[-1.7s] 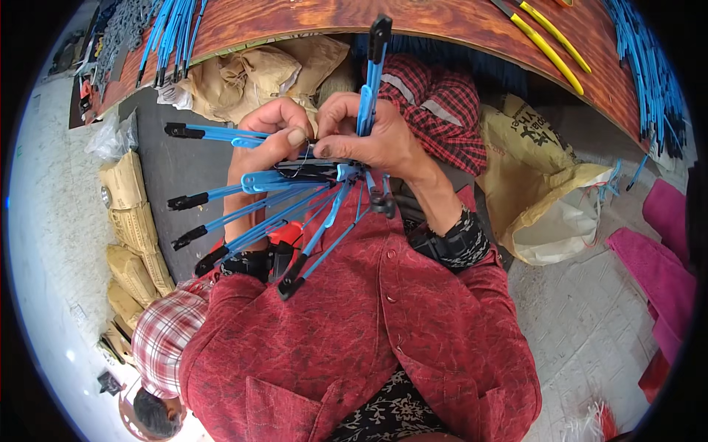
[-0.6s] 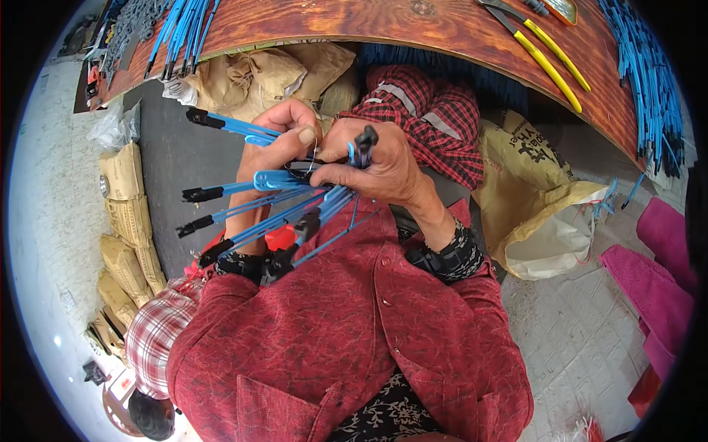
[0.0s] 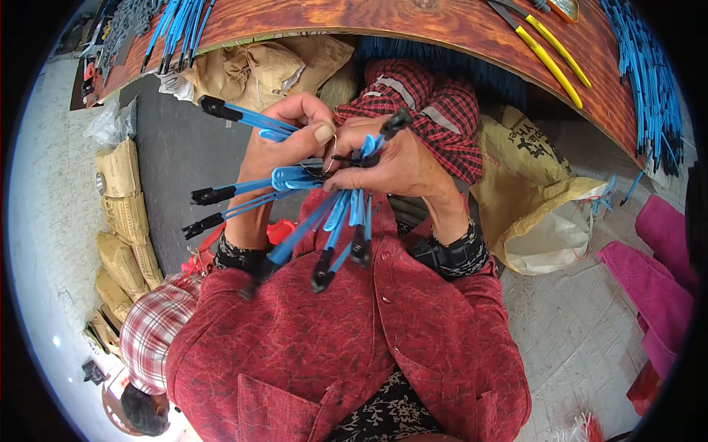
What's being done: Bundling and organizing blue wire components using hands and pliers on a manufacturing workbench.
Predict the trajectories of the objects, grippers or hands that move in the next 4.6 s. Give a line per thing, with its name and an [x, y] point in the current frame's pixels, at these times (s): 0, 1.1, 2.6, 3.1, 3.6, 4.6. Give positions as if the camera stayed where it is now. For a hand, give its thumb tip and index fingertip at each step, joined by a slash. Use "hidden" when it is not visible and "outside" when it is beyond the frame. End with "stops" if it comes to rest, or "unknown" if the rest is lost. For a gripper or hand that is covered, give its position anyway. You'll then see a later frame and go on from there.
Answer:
wired bundle of blue umbrella ribs: [323, 177] [339, 178] [338, 172] [331, 181] [337, 184] [347, 159]
left hand: [324, 127]/[322, 126] [331, 177]/[331, 120] [335, 187]/[332, 136] [318, 198]/[310, 148] [330, 195]/[325, 150] [344, 158]/[332, 124]
right hand: [331, 190]/[336, 161] [350, 186]/[353, 164] [345, 179]/[348, 160] [463, 176]/[356, 106] [346, 199]/[353, 111] [346, 167]/[362, 145]

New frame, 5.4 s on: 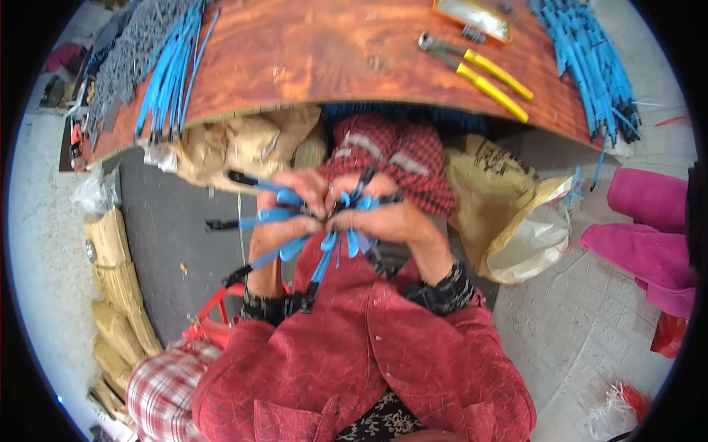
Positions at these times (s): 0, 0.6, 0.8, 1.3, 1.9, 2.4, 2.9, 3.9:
wired bundle of blue umbrella ribs: [329, 219] [335, 215] [338, 207] [348, 200] [341, 202] [348, 203] [359, 194] [345, 207]
short gray plastic hub: hidden outside outside outside [323, 69] [325, 21] hidden hidden
gray notched plastic runner tube: hidden outside outside outside hidden hidden outside [361, 159]
left hand: [321, 230]/[309, 202] [337, 236]/[333, 209] [291, 224]/[322, 145] outside [305, 86]/[310, 75] [312, 42]/[306, 35] outside [335, 157]/[345, 137]
right hand: [329, 230]/[330, 211] [344, 220]/[342, 211] [351, 213]/[344, 202] [354, 207]/[350, 197] [349, 206]/[349, 192] [354, 206]/[355, 196] [364, 201]/[359, 192] [352, 210]/[352, 196]

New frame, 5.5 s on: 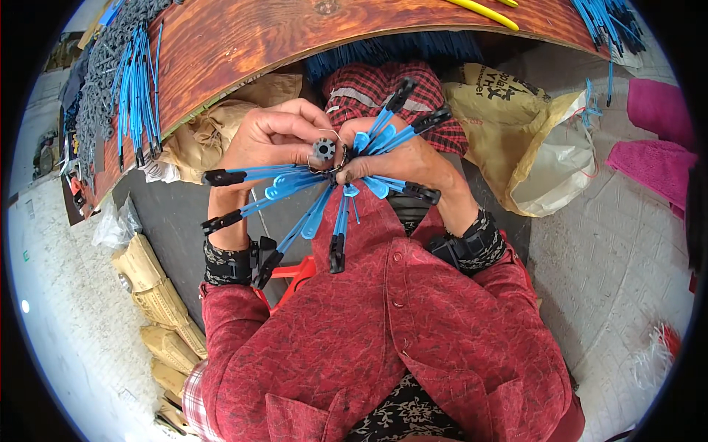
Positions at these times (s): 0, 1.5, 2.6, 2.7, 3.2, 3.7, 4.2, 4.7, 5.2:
wired bundle of blue umbrella ribs: [334, 173] [332, 177] [328, 171] [327, 172] [325, 175] [325, 179] [322, 182] [322, 191] [329, 196]
gray notched plastic runner tube: [324, 149] [330, 160] [325, 155] [326, 156] [320, 163] [320, 170] [315, 172] [317, 183] [325, 189]
left hand: [320, 160]/[329, 136] [274, 219]/[330, 150] [311, 178]/[316, 144] [314, 177]/[316, 146] [325, 184]/[314, 152] [330, 186]/[317, 152] [322, 187]/[311, 156] [321, 202]/[316, 176] [332, 202]/[324, 176]
right hand: [341, 181]/[342, 166] [341, 180]/[347, 163] [331, 178]/[354, 162] [332, 177]/[351, 162] [330, 180]/[339, 169] [331, 187]/[337, 166] [330, 186]/[330, 165] [331, 198]/[329, 173] [340, 200]/[335, 171]

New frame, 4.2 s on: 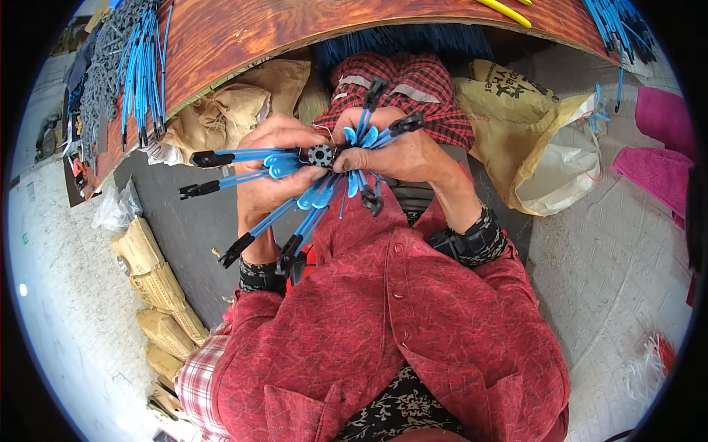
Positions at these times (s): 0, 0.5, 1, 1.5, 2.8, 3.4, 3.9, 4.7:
wired bundle of blue umbrella ribs: [327, 166] [326, 175] [334, 180] [339, 178] [331, 168] [330, 170] [332, 169] [343, 171]
gray notched plastic runner tube: [321, 156] [321, 167] [330, 173] [333, 169] [323, 156] [323, 157] [325, 163] [342, 164]
left hand: [327, 171]/[317, 139] [325, 186]/[321, 159] [336, 187]/[329, 159] [337, 188]/[330, 155] [323, 171]/[303, 142] [324, 175]/[303, 139] [331, 178]/[299, 148] [345, 186]/[312, 160]
right hand: [335, 170]/[336, 149] [335, 182]/[334, 158] [345, 185]/[341, 156] [349, 177]/[347, 154] [343, 161]/[347, 140] [349, 164]/[342, 151] [341, 167]/[344, 119] [363, 170]/[360, 147]

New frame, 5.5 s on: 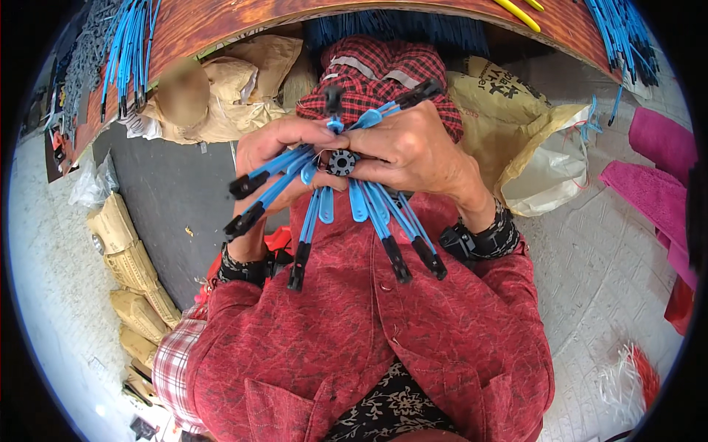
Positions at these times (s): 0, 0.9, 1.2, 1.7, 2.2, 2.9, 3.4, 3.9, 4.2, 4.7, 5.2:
wired bundle of blue umbrella ribs: [340, 170] [336, 169] [335, 163] [331, 140] [324, 115] [306, 117] [291, 114] [281, 115] [287, 107] [291, 110] [328, 147]
gray notched plastic runner tube: [342, 162] [339, 165] [338, 158] [333, 134] [327, 109] [308, 111] [293, 108] [284, 110] [290, 104] [293, 106] [324, 144]
left hand: [342, 190]/[328, 137] [343, 194]/[328, 120] [342, 186]/[323, 112] [295, 128]/[262, 119] [284, 156]/[273, 140] [333, 157]/[293, 103] [315, 130]/[287, 99] [297, 120]/[278, 98] [306, 116]/[287, 91] [308, 121]/[302, 96] [346, 152]/[333, 132]
right hand: [352, 168]/[358, 151] [347, 171]/[328, 147] [343, 167]/[329, 141] [328, 154]/[326, 118] [318, 132]/[327, 107] [307, 128]/[311, 104] [309, 122]/[314, 108] [315, 127]/[303, 101] [318, 124]/[313, 95] [347, 175]/[338, 139] [389, 132]/[375, 129]

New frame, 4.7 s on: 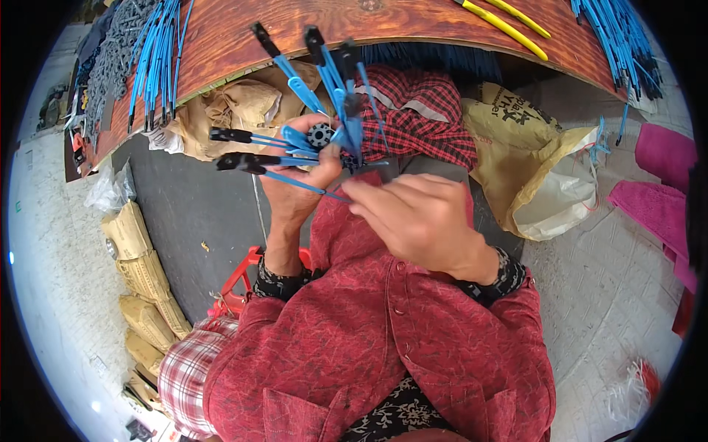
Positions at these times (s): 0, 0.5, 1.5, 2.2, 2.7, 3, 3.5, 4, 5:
wired bundle of blue umbrella ribs: [317, 138] [352, 175] [359, 175] [360, 174] [364, 172] [362, 165] [362, 166] [359, 167] [371, 169]
gray notched plastic runner tube: [320, 135] [348, 172] [356, 171] [358, 169] [363, 168] [358, 162] [358, 164] [355, 165] [365, 165]
yellow-handled pliers: [499, 19] [499, 19] [499, 19] [499, 19] [499, 19] [499, 19] [499, 19] [486, 9] [448, 165]
left hand: [333, 149]/[328, 126] [368, 180]/[357, 161] [369, 176]/[367, 155] [381, 174]/[375, 160] [378, 182]/[377, 162] [371, 169]/[371, 154] [374, 161]/[371, 156] [372, 168]/[370, 162] [379, 176]/[383, 149]
right hand: [369, 201]/[362, 168] [409, 163]/[395, 160] [385, 183]/[380, 155] [377, 170]/[396, 167] [389, 172]/[403, 175] [385, 161]/[390, 169] [382, 155]/[391, 176] [487, 22]/outside [473, 187]/[452, 166]

